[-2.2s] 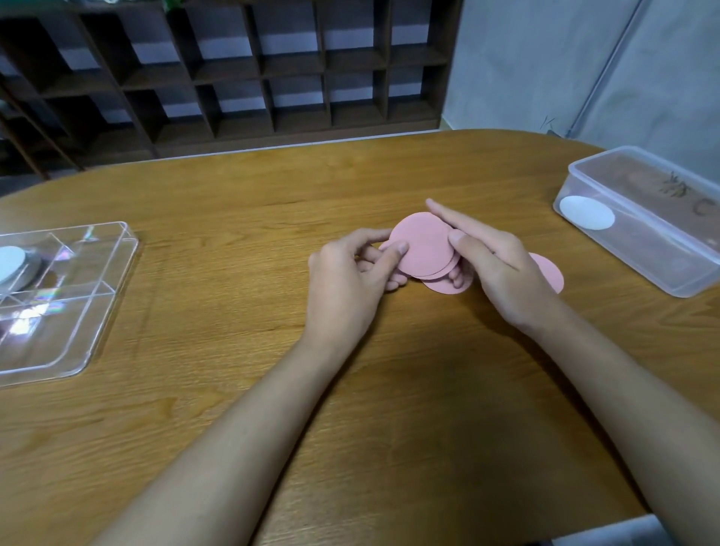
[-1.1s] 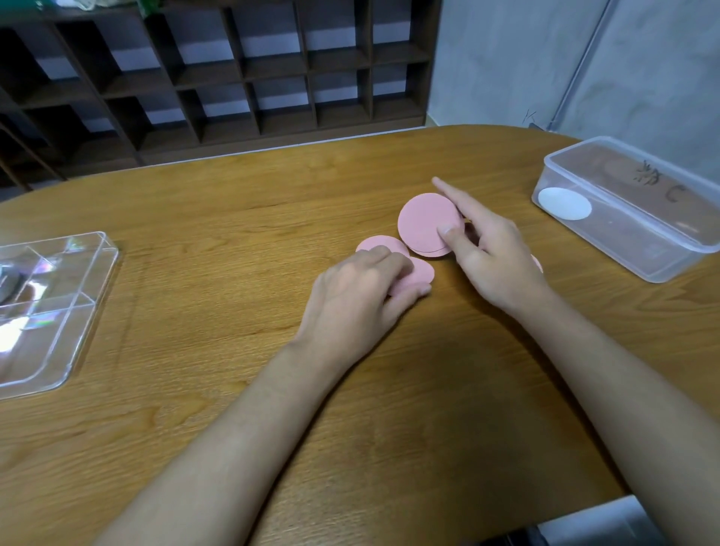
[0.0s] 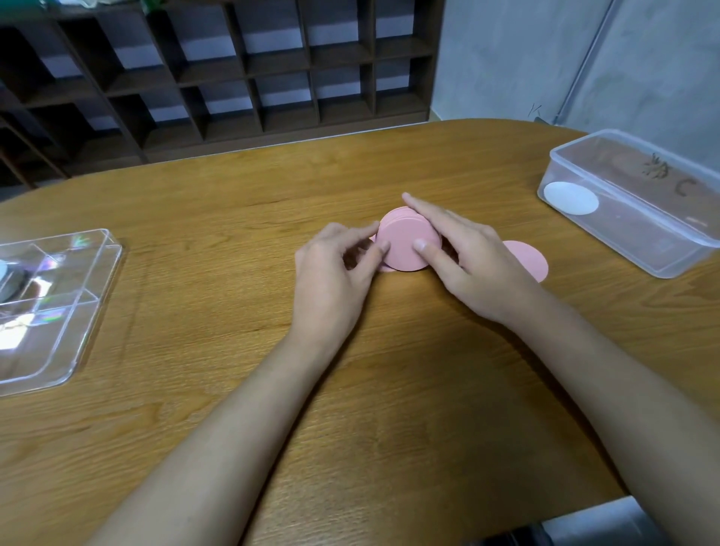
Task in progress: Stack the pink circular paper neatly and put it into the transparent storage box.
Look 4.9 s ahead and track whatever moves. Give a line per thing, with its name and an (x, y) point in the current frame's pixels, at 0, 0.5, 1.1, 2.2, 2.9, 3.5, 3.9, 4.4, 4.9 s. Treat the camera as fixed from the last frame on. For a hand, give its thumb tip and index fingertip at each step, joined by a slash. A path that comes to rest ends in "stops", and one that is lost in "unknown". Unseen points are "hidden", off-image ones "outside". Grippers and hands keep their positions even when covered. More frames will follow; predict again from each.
stack of pink paper circles: (408, 236) (450, 204) (428, 225) (393, 238) (543, 223) (531, 225) (496, 235) (483, 243) (468, 273)
pink paper circle: (380, 261) (397, 259) (400, 252) (386, 248) hidden hidden hidden hidden hidden
pink paper circle: (524, 261) (524, 261) (524, 261) (524, 261) (524, 261) (526, 265) (485, 245) hidden hidden
left hand: (384, 241)/(381, 224) (405, 271)/(391, 236) (381, 245)/(382, 241) (380, 239)/(367, 212) (492, 293)/(487, 255) (503, 265)/(494, 264) (457, 241)/(451, 230) (469, 249)/(459, 196) (445, 274)/(444, 240)
right hand: (420, 242)/(410, 193) (464, 207)/(463, 167) (446, 227)/(427, 183) (411, 252)/(401, 198) (553, 234)/(552, 183) (543, 235)/(538, 186) (520, 238)/(501, 197) (487, 253)/(497, 193) (476, 278)/(475, 245)

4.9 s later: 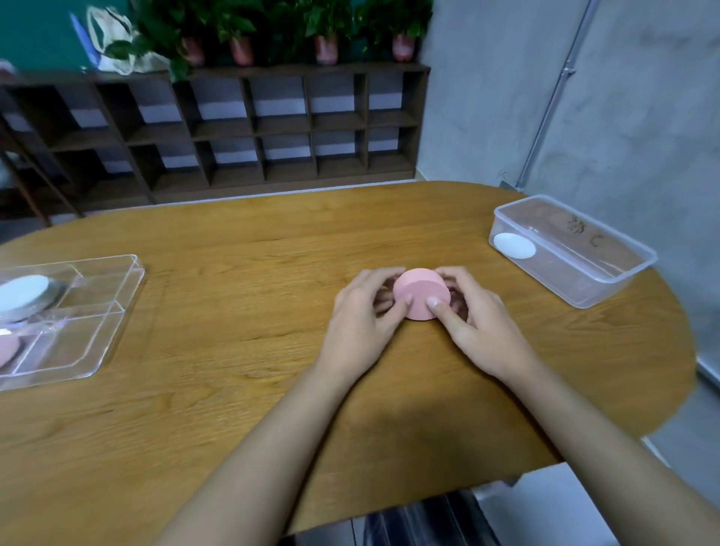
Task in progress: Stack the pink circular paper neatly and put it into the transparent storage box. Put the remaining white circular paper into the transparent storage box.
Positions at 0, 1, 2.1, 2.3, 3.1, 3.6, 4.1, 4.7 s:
stack of pink paper circles: (421, 294) (20, 338) outside outside stops
white paper circle: (514, 244) (514, 244) (514, 244) (514, 244) (514, 244) (514, 244) (513, 244) (538, 216)
left hand: (407, 297)/(406, 271) outside outside (60, 312)/(54, 271) (407, 283)/(397, 250) (454, 262)/(444, 233) (468, 252)/(456, 227) (468, 251)/(457, 226)
right hand: (430, 301)/(430, 275) outside outside (115, 301)/(101, 263) (473, 235)/(470, 213) (549, 228)/(540, 215) (520, 246)/(510, 222) (536, 229)/(538, 208)

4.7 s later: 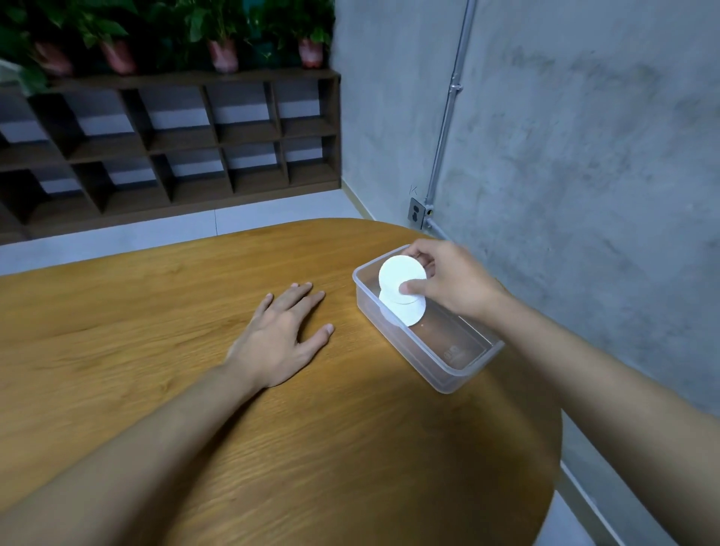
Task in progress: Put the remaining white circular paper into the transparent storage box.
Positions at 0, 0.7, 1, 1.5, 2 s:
white paper circle: (402, 278) (308, 288) (129, 357) outside outside
white paper circle: (403, 307) (296, 350) (71, 443) outside outside
left hand: (329, 323)/(322, 288) (268, 324)/(275, 326) (45, 419)/(36, 439) outside outside
right hand: (402, 291)/(401, 267) (288, 318)/(286, 273) (83, 376)/(73, 357) outside outside

